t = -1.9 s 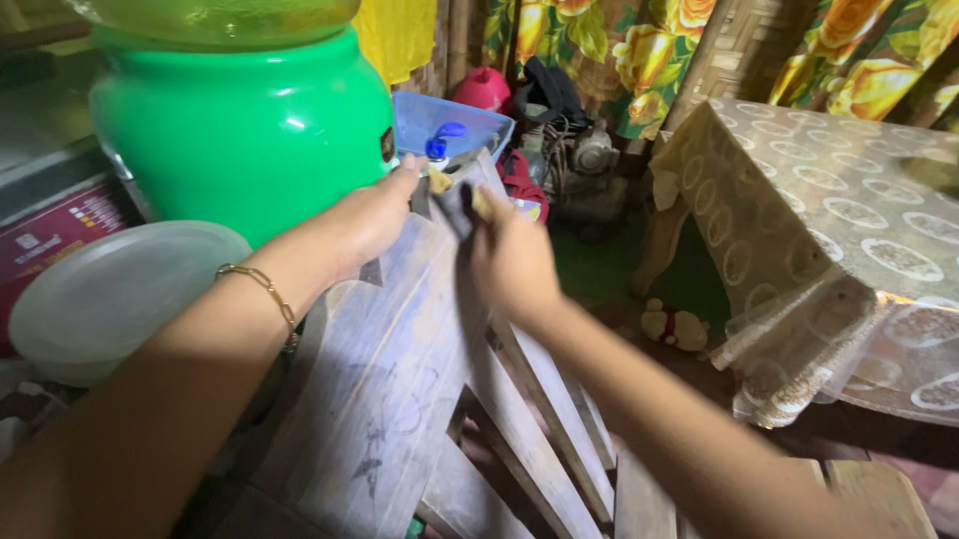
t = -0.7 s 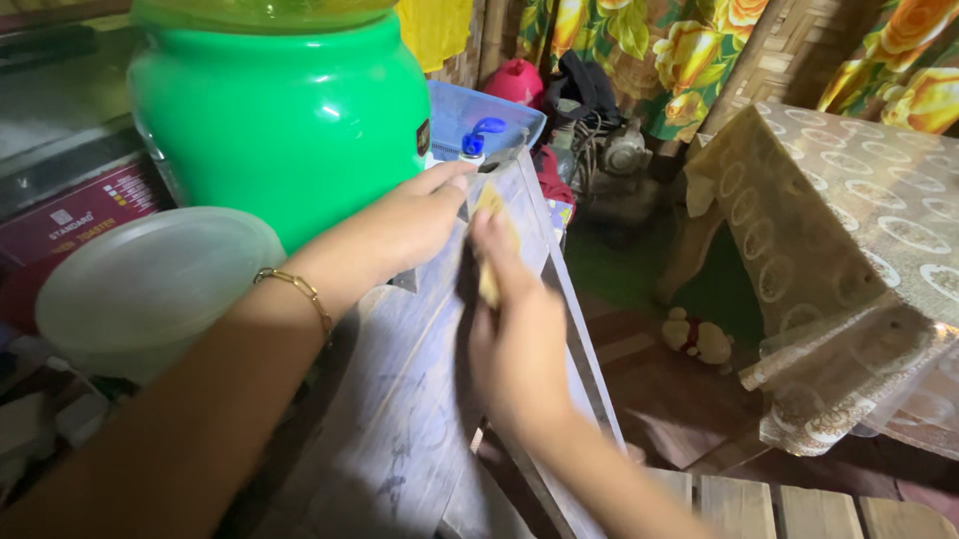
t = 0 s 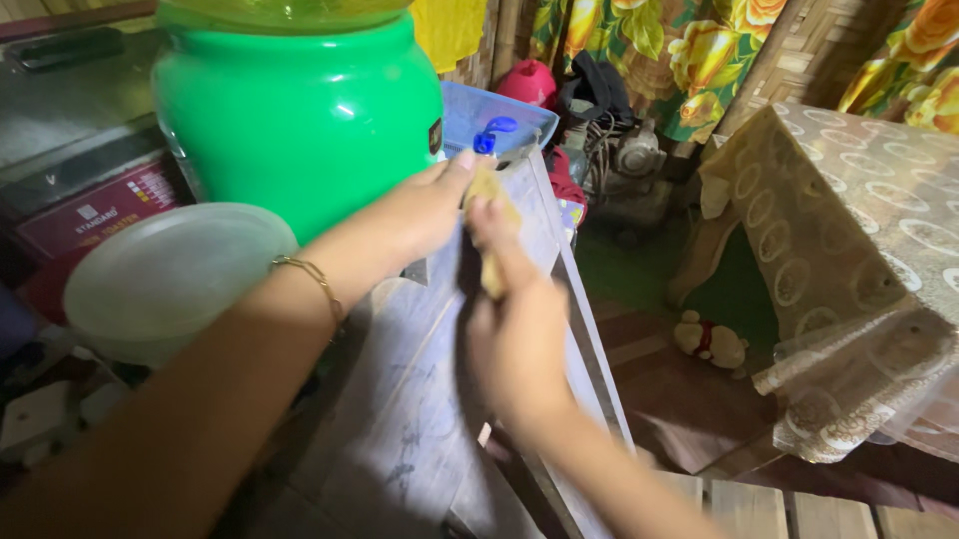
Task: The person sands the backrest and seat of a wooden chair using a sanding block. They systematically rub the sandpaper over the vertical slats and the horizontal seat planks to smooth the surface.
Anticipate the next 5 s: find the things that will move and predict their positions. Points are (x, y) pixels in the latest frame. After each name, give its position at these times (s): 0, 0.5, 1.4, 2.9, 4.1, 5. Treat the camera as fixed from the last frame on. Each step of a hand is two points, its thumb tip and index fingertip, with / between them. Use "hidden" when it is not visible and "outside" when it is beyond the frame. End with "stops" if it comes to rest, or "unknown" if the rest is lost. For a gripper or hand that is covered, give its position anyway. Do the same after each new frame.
folded yellow sandpaper: (490, 217) (539, 188) (514, 282) (555, 328) (549, 290) (565, 320)
left hand: (467, 151)/(489, 161) (487, 244)/(486, 169) (487, 231)/(481, 152) (473, 242)/(461, 159) (499, 207)/(461, 202) (497, 208)/(457, 207)
right hand: (502, 294)/(483, 213) (546, 244)/(540, 184) (524, 370)/(515, 304) (530, 369)/(554, 327) (540, 370)/(530, 280) (544, 328)/(551, 279)

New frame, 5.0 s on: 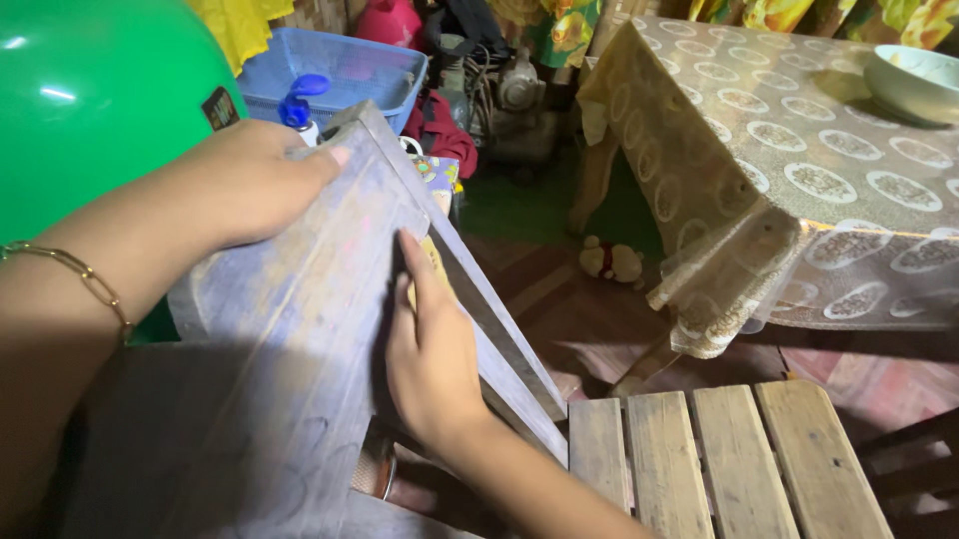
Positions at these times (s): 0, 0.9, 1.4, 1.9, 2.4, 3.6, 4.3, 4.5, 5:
folded yellow sandpaper: (429, 273) (370, 250) (397, 271) (224, 270) outside (205, 272) (187, 396) outside (211, 370)
left hand: (336, 158)/(298, 163) (311, 91)/(295, 151) (284, 106)/(273, 120) outside outside outside outside outside outside
right hand: (405, 285)/(407, 230) (363, 311)/(344, 223) (397, 333)/(381, 278) (333, 351)/(244, 306) outside (290, 402)/(227, 346) (232, 487)/(193, 430) outside (238, 466)/(180, 371)

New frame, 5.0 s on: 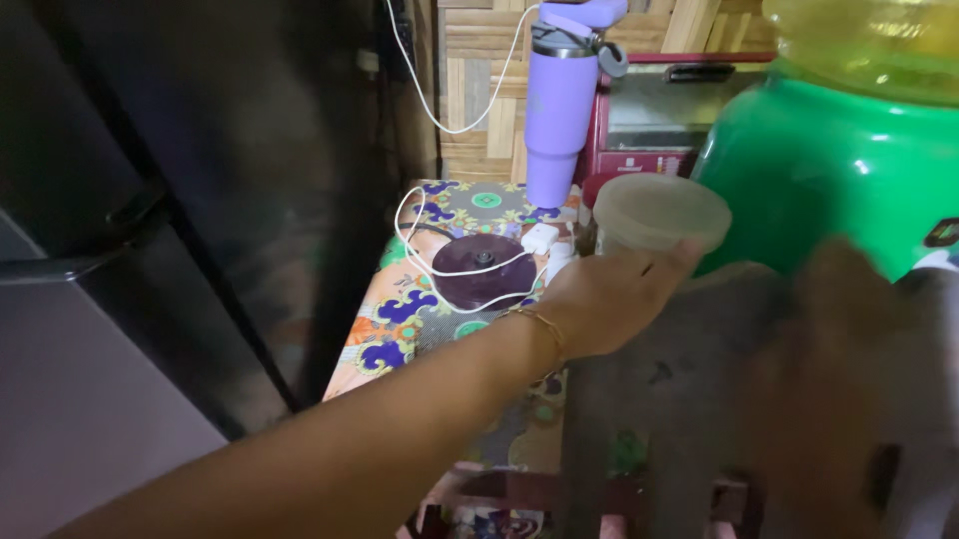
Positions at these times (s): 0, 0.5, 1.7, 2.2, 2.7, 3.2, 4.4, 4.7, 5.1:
folded yellow sandpaper: (842, 290) (729, 321) (758, 348) (848, 354) (762, 315) outside outside outside (919, 414)
left hand: (662, 288)/(697, 247) (637, 287)/(673, 220) (656, 288)/(697, 236) (692, 276)/(678, 291) (702, 285)/(742, 221) (761, 259)/(722, 295) (730, 252)/(731, 268) (760, 258)/(764, 243) (888, 224)/(806, 228)
right hand: (778, 345)/(817, 277) (661, 396)/(698, 310) (677, 410)/(721, 337) (763, 412)/(788, 334) (677, 372)/(698, 320) (908, 348)/(917, 266) (936, 363)/(939, 287) (953, 333)/outside (823, 457)/(881, 369)

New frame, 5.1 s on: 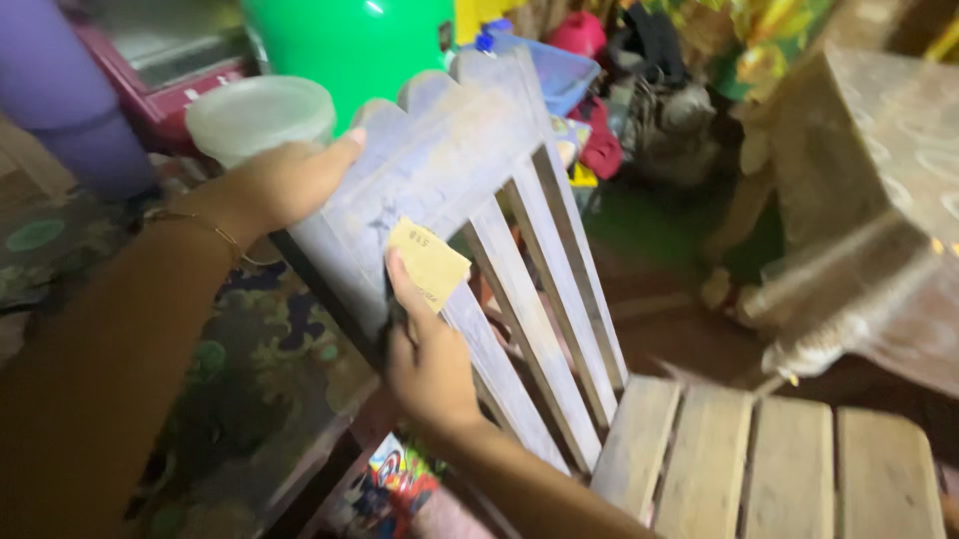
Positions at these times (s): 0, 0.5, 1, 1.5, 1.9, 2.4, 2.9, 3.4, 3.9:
folded yellow sandpaper: (427, 265) (410, 272) (481, 321) (476, 338) (460, 324) (500, 357) (508, 391) (531, 396) (542, 340)
left hand: (362, 144)/(334, 165) (449, 144)/(451, 75) (450, 134)/(452, 65) (433, 314)/(456, 294) (416, 312)/(423, 296) (411, 334)/(432, 293) (406, 334)/(433, 294) (488, 143)/(501, 87) (484, 160)/(499, 131)
right hand: (403, 327)/(394, 250) (389, 286)/(396, 241) (432, 369)/(469, 313) (446, 400)/(465, 338) (421, 368)/(425, 305) (458, 396)/(477, 334) (458, 399)/(487, 386) (498, 365)/(506, 355) (509, 351)/(509, 340)

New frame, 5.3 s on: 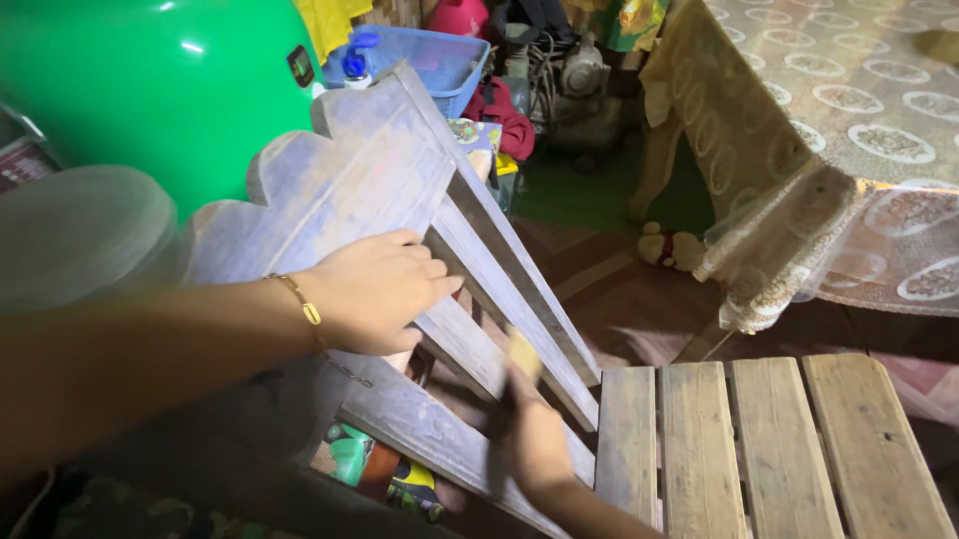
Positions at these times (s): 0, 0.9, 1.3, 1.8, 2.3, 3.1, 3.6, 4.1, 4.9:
folded yellow sandpaper: (521, 358) (466, 313) (510, 361) (456, 321) (512, 370) (509, 401) (518, 412) (543, 430) (548, 429)
left hand: (412, 341)/(452, 282) (408, 338)/(485, 242) (411, 353)/(483, 249) (405, 351)/(481, 247) (418, 360)/(452, 300) (460, 426)/(463, 387) (458, 430)/(453, 398) (460, 427)/(454, 393) (508, 459)/(487, 405)
right hand: (505, 418)/(508, 353) (450, 381)/(441, 324) (503, 440)/(502, 380) (454, 414)/(451, 353) (490, 430)/(494, 395) (503, 468)/(499, 418) (477, 467)/(505, 439) (514, 462)/(532, 457) (516, 484)/(532, 463)

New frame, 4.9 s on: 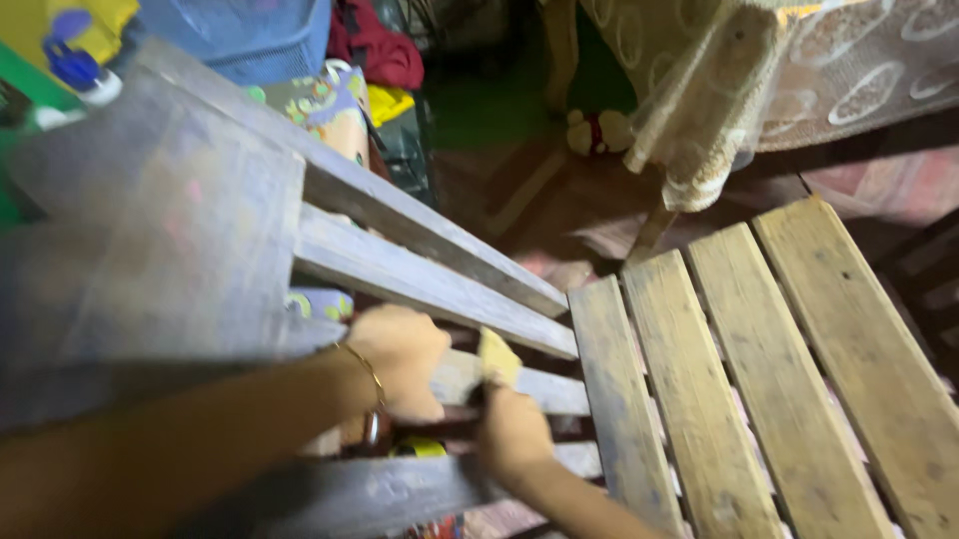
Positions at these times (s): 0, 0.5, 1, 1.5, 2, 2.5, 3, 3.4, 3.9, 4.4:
folded yellow sandpaper: (498, 359) (549, 348) (516, 358) (505, 333) hidden hidden hidden (532, 370) (541, 364) (560, 370)
left hand: (444, 420)/(412, 371) (466, 408)/(443, 372) (460, 405)/(442, 364) (461, 395)/(447, 369) (464, 400)/(456, 377) (473, 412)/(453, 376) (471, 414)/(449, 377) (473, 414)/(456, 373) (469, 417)/(452, 371) (463, 413)/(448, 378)
right hand: (478, 423)/(491, 396) (547, 384)/(547, 373) (519, 407)/(517, 393) (506, 377)/(504, 352) (502, 342)/(518, 347) (530, 354)/(534, 348) (555, 347)/(559, 347) (534, 397)/(535, 375) (548, 405)/(531, 369) (558, 403)/(551, 372)

